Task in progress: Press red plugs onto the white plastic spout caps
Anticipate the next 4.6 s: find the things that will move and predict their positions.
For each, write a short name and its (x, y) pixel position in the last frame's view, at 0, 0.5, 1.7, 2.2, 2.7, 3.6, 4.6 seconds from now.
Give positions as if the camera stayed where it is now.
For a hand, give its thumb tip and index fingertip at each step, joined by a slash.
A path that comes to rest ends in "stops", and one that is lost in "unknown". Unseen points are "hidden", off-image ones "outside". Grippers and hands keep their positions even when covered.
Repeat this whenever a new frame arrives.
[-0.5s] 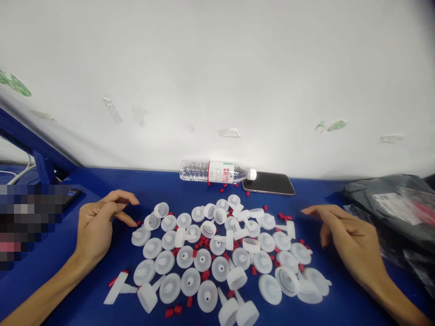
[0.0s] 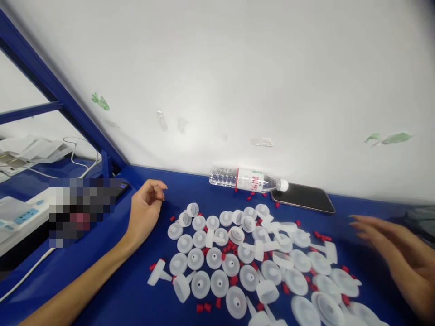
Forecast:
left hand: (161, 205)/(167, 189) (156, 213)/(164, 203) (159, 186)/(154, 201) (154, 211)/(155, 211) (153, 212)/(151, 213) (164, 183)/(163, 193) (163, 184)/(163, 184)

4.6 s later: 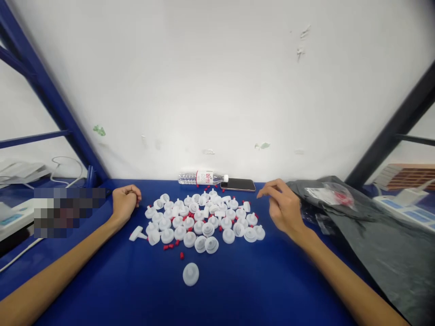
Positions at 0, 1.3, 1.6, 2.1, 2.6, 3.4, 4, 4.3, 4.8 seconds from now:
white plastic spout cap: (191, 273) (191, 273) (191, 273) (191, 273) (191, 273) (190, 290) (114, 255) (109, 248) (107, 250)
small red plug: (182, 256) (182, 256) (182, 256) (182, 256) (181, 259) (189, 282) (110, 248) (102, 242) (101, 243)
left hand: (142, 186)/(142, 188) (148, 189)/(147, 186) (150, 190)/(149, 187) (139, 204)/(139, 212) (180, 263)/(186, 253) (188, 283)/(196, 283) (115, 248)/(109, 255) (116, 241)/(117, 228) (132, 244)/(143, 232)
right hand: (273, 199)/(259, 201) (264, 217)/(261, 230) (258, 222)/(252, 234) (205, 268)/(188, 252) (200, 284)/(192, 268) (196, 295)/(193, 280) (203, 277)/(193, 278) stops

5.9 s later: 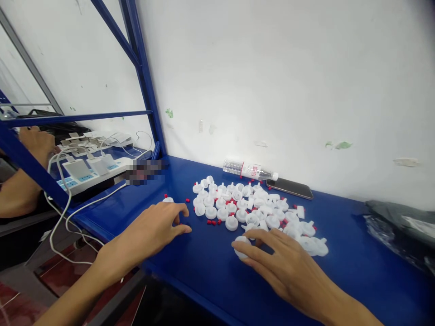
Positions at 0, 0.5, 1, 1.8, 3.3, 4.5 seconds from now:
white plastic spout cap: (243, 246) (241, 245) (239, 248) (184, 209) (175, 205) (175, 205)
white plastic spout cap: (200, 209) (200, 209) (200, 209) (200, 209) (248, 251) (242, 247)
small red plug: hidden hidden (231, 227) (183, 202) (173, 198) (173, 198)
small red plug: (209, 222) (209, 222) (209, 222) (209, 222) hidden (226, 220)
left hand: (187, 226)/(187, 219) (193, 220)/(198, 227) (234, 233)/(234, 230) (186, 203)/(187, 206) (239, 245)/(239, 235) (227, 221)/(229, 222)
right hand: (250, 255)/(235, 247) (256, 253)/(229, 248) (252, 258)/(228, 252) (252, 253)/(232, 238) (251, 260)/(238, 238) (252, 260)/(231, 254)

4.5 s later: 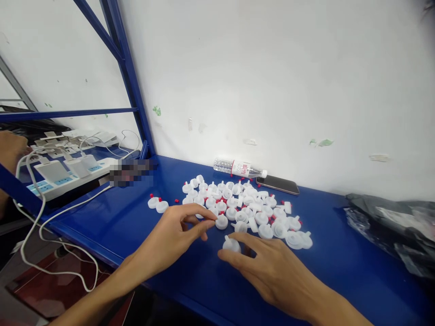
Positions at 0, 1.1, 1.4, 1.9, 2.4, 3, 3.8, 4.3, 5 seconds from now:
white plastic spout cap: (231, 246) (233, 245) (233, 245) (226, 238) (137, 201) stops
white plastic spout cap: (222, 222) (222, 222) (222, 222) (222, 222) (222, 222) (222, 222) (223, 239) (222, 249) (227, 248)
small red plug: (215, 220) (226, 237) (227, 237) (221, 231) (177, 212) (138, 194) stops
small red plug: hidden hidden hidden hidden (202, 223) (202, 223) (206, 226) (209, 228) (221, 236)
left hand: (216, 221)/(217, 222) (227, 236)/(230, 235) (230, 238)/(232, 239) (221, 228)/(220, 228) (141, 190)/(138, 195) (187, 210)/(189, 211) (201, 224)/(203, 226) (207, 229)/(212, 230) (217, 236)/(225, 237)
right hand: (240, 258)/(220, 254) (243, 257)/(216, 245) (241, 257)/(217, 247) (235, 263)/(213, 248) (240, 258)/(216, 244) (238, 259)/(217, 244) (234, 253)/(226, 233) (225, 258)/(221, 237) (231, 257)/(229, 244)

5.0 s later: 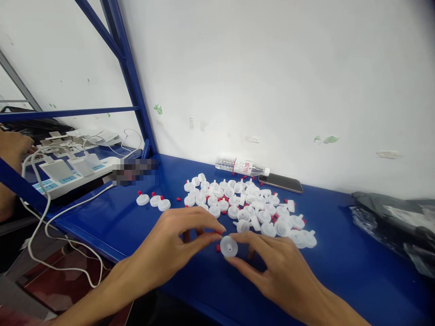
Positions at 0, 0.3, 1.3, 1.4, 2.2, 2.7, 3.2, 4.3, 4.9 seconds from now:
white plastic spout cap: (229, 246) (231, 250) (164, 214) (160, 220) (160, 216) stops
white plastic spout cap: (190, 200) (190, 200) (190, 200) (190, 200) (190, 200) (223, 231) (246, 238) (239, 250) (143, 215)
small red plug: (223, 235) (233, 244) hidden hidden hidden (158, 206) stops
small red plug: (218, 248) (218, 248) (218, 248) (218, 248) (218, 248) (218, 248) (223, 247) (234, 243) hidden
left hand: (219, 235)/(227, 235) (228, 246)/(248, 246) (166, 206)/(168, 210) (163, 210)/(163, 215) (190, 198)/(194, 193) (215, 225)/(217, 228) (218, 251)/(226, 250) (234, 242)/(237, 247) (141, 203)/(142, 211)
right hand: (233, 255)/(232, 242) (234, 255)/(233, 243) (248, 242)/(235, 234) (248, 243)/(235, 236) (246, 246)/(233, 240) (239, 252)/(238, 216) (243, 244)/(238, 228) (239, 264)/(231, 227) (245, 248)/(232, 226)

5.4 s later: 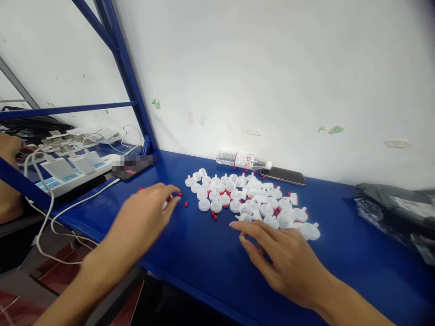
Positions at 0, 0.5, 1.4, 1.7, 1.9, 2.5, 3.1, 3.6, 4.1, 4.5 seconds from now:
white plastic spout cap: (204, 205) (204, 205) (239, 238) (247, 225) (243, 235) (244, 247) (180, 209) (170, 200) (168, 206) (168, 206)
white plastic spout cap: (216, 206) (216, 206) (216, 206) (216, 206) (216, 206) (216, 206) (216, 206) (216, 206) (212, 204) (241, 233)
small red plug: (186, 204) (198, 211) (228, 228) (218, 213) (231, 229) (236, 241) hidden hidden (166, 200) (166, 200)
left hand: (174, 198)/(175, 195) (197, 203)/(198, 201) (231, 227)/(228, 226) (218, 214)/(225, 211) (229, 231)/(242, 228) (233, 244)/(249, 244) (180, 201)/(179, 209) (181, 195)/(182, 189) (211, 204)/(212, 204) (236, 226)/(236, 226)
right hand: (247, 240)/(232, 226) (247, 241)/(232, 231) (236, 246)/(236, 218) (243, 235)/(241, 219) (241, 242)/(238, 231) (243, 251)/(242, 247) (245, 237)/(234, 221) (251, 228)/(240, 214) (249, 229)/(238, 215) (240, 243)/(236, 223)

